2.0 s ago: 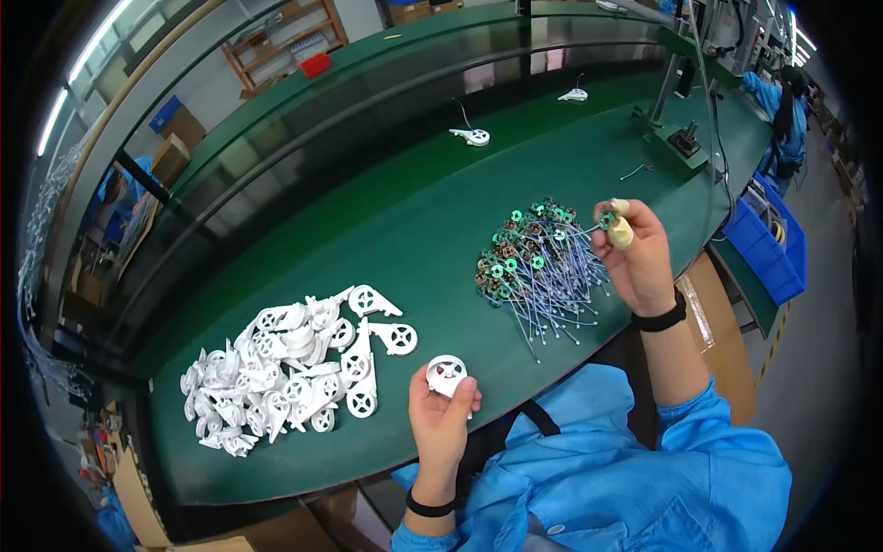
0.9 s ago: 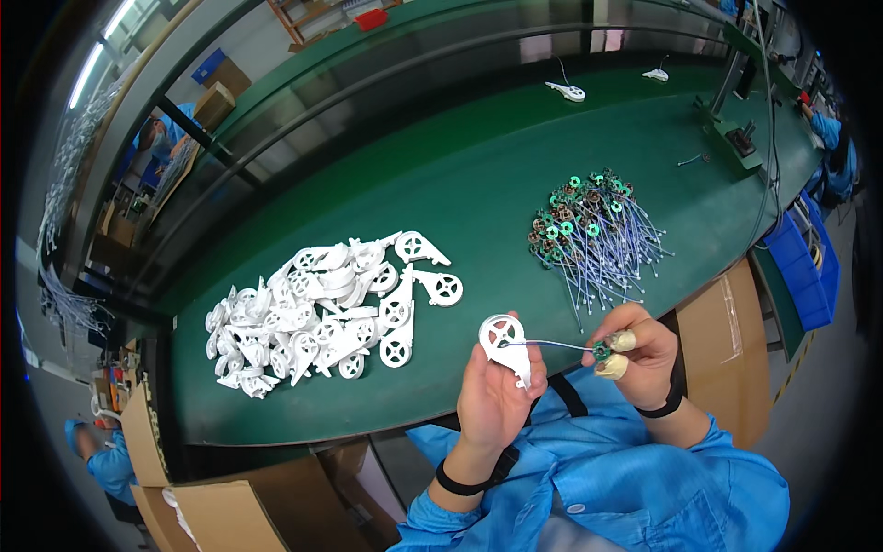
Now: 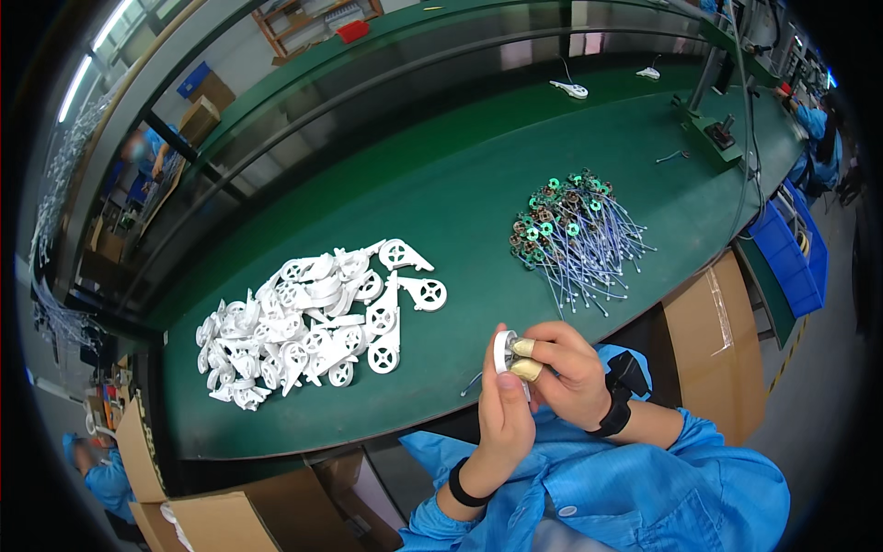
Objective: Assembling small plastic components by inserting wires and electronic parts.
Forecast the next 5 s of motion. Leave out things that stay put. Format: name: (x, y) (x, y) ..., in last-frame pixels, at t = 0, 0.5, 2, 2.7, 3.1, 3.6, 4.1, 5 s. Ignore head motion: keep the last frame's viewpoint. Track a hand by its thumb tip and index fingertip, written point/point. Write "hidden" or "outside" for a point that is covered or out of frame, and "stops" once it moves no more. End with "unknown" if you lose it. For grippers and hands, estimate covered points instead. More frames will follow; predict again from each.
white plastic housing: (504, 353) (508, 360) (443, 355) (530, 121) stops
white plastic housing: (425, 293) (425, 293) (425, 293) (425, 293) (425, 293) (425, 293) (417, 292) (477, 340)
green coil board with wire: (515, 353) (516, 359) (442, 348) (523, 119) stops
left hand: (503, 374)/(500, 330) (527, 376)/(503, 341) (438, 357)/(481, 356) (409, 371)/(418, 384) (425, 342)/(426, 351) (423, 322)/(417, 314) (435, 327)/(434, 305) (472, 344)/(475, 308)
right hand: (532, 364)/(519, 348) (535, 362)/(530, 357) (472, 361)/(464, 341) (537, 234)/(531, 220) (659, 187)/(654, 183) (612, 206)/(607, 192) (621, 262)/(620, 251) (613, 222)/(601, 187)

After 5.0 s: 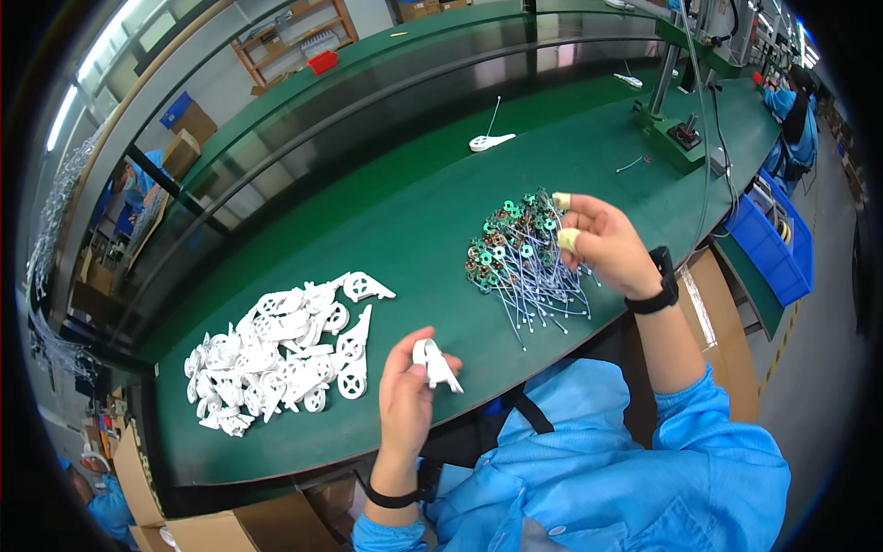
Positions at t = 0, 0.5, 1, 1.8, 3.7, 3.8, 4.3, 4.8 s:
white plastic housing: (433, 363) (452, 391) (437, 389) (420, 415) (483, 381) (486, 381) (449, 397) (453, 397)
green coil board with wire: (561, 217) (513, 314) (491, 343) (469, 390) hidden hidden (458, 389) (463, 391)
left hand: (429, 367)/(433, 332) (422, 386)/(458, 361) (423, 395)/(434, 362) (403, 425)/(423, 390) (503, 390)/(471, 363) (504, 389)/(473, 363) (418, 403)/(465, 368) (425, 404)/(467, 367)
right hand: (566, 239)/(554, 204) (522, 364)/(505, 306) (488, 384)/(488, 334) (478, 404)/(473, 382) (495, 383)/(496, 378) (497, 383)/(497, 378) (483, 395)/(467, 377) (486, 399)/(473, 383)

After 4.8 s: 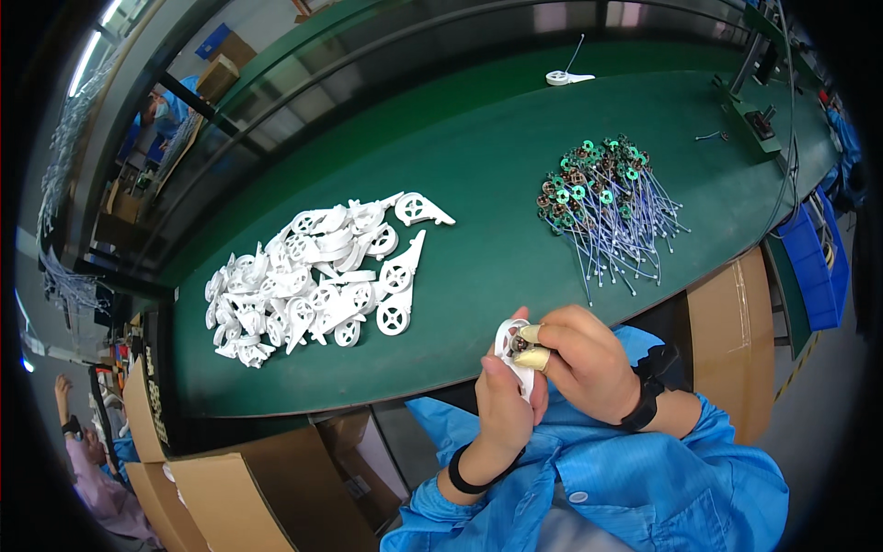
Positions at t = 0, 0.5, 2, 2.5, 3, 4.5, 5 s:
white plastic housing: (513, 351) (518, 349) (529, 355) (513, 341) (520, 340) (679, 49) (679, 49)
green coil board with wire: (520, 344) (527, 351) (541, 356) (516, 336) (522, 335) (679, 51) (679, 51)
left hand: (477, 354)/(524, 316) (518, 366)/(520, 327) (539, 373)/(524, 332) (474, 341)/(535, 320) (494, 340)/(539, 348) (565, 440)/(557, 434) unknown
right hand: (543, 356)/(535, 337) (546, 353)/(543, 350) (548, 364)/(544, 357) (554, 356)/(540, 337) (537, 347)/(527, 334) (670, 170)/(669, 141) (712, 250)/(707, 209)

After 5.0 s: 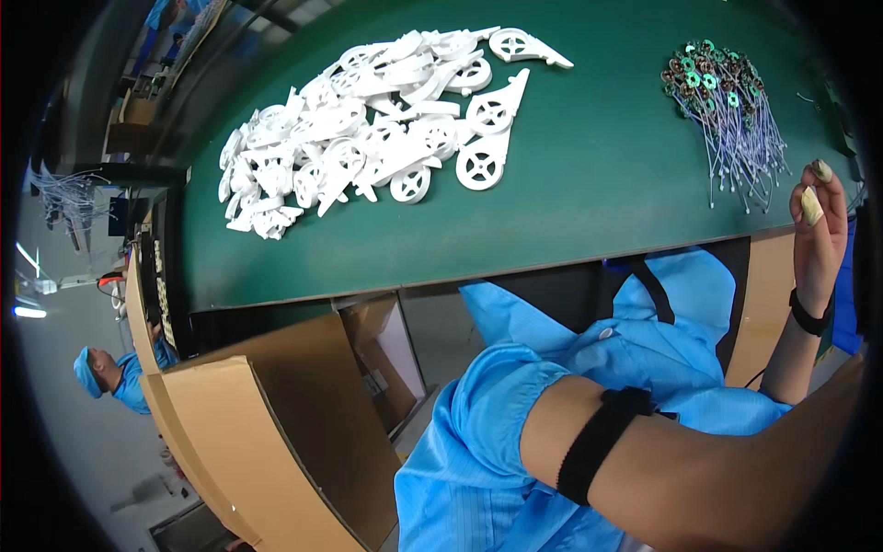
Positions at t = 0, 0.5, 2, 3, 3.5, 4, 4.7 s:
white plastic housing: (520, 46) (520, 46) (641, 148) (661, 210) (666, 206) (658, 214) (651, 218)
green coil board with wire: hidden hidden (791, 101) (699, 229) (668, 215) (657, 222) (651, 225)
right hand: (811, 199)/(810, 157) (790, 185)/(788, 143) (787, 110)/(787, 90) (688, 252)/(720, 215) (674, 239)/(679, 212) (671, 237)/(675, 222) (676, 226)/(669, 222)

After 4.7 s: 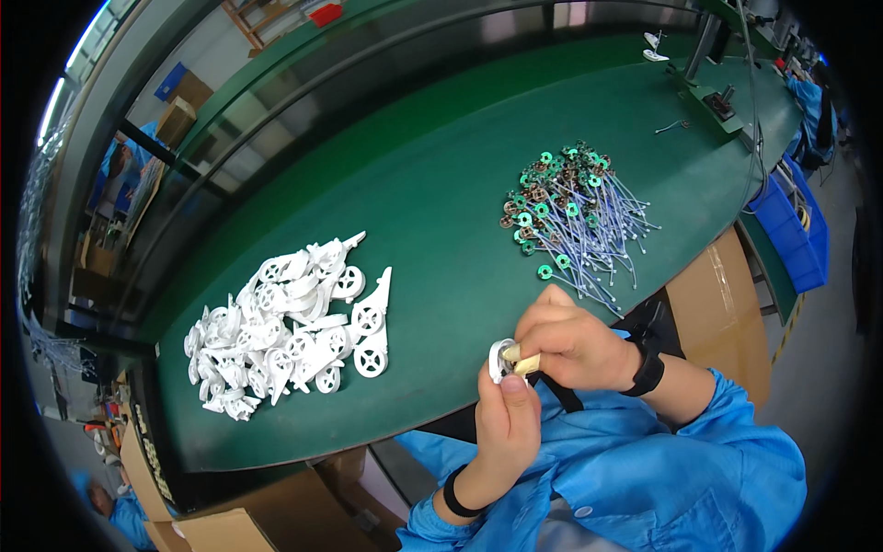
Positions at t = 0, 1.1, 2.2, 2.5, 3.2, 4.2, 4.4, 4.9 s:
white plastic housing: (501, 362) (498, 361) (527, 364) (527, 375) (518, 345) (500, 364) (504, 364) (496, 356)
green coil board with wire: (509, 362) (506, 360) (538, 364) (545, 371) (523, 334) (504, 363) (511, 363) (497, 346)
left hand: (508, 374)/(512, 349) (502, 383)/(490, 342) (524, 389)/(519, 354) (516, 386)/(496, 360) (458, 347)/(517, 362) (505, 384)/(504, 341) (522, 385)/(499, 342) (459, 359)/(516, 360)
right hand: (536, 351)/(521, 356) (526, 364)/(517, 356) (534, 369)/(534, 366) (522, 375)/(521, 377) (552, 340)/(546, 317) (532, 369)/(525, 359) (530, 369)/(527, 361) (529, 356)/(520, 335)

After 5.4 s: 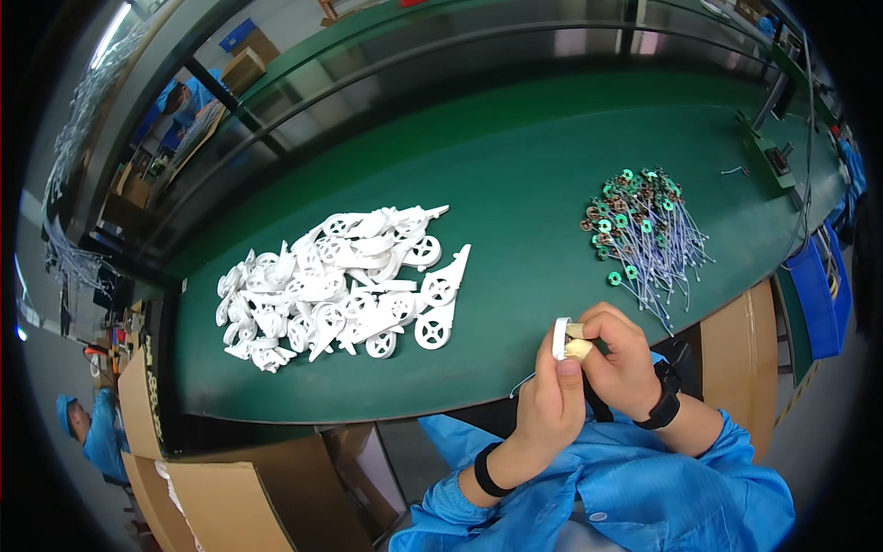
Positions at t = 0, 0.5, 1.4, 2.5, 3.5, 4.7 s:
white plastic housing: (560, 339) (511, 338) (693, 98) stops
white plastic housing: (435, 326) (435, 326) (435, 320) (493, 353) (514, 379) (536, 356)
green coil board with wire: (568, 339) (628, 250) (693, 102) stops
green coil board with wire: (614, 279) (614, 279) (623, 292) (621, 291) (631, 329) (631, 318)
left hand: (571, 361)/(554, 324) (534, 356)/(512, 321) (427, 312)/(421, 292) (498, 373)/(480, 332) (514, 361)/(514, 361) (503, 350)/(544, 322)
right hand: (576, 343)/(583, 337) (532, 340)/(531, 329) (646, 298)/(623, 288) (626, 299)/(621, 277) (663, 325)/(621, 312) (630, 339)/(637, 305)

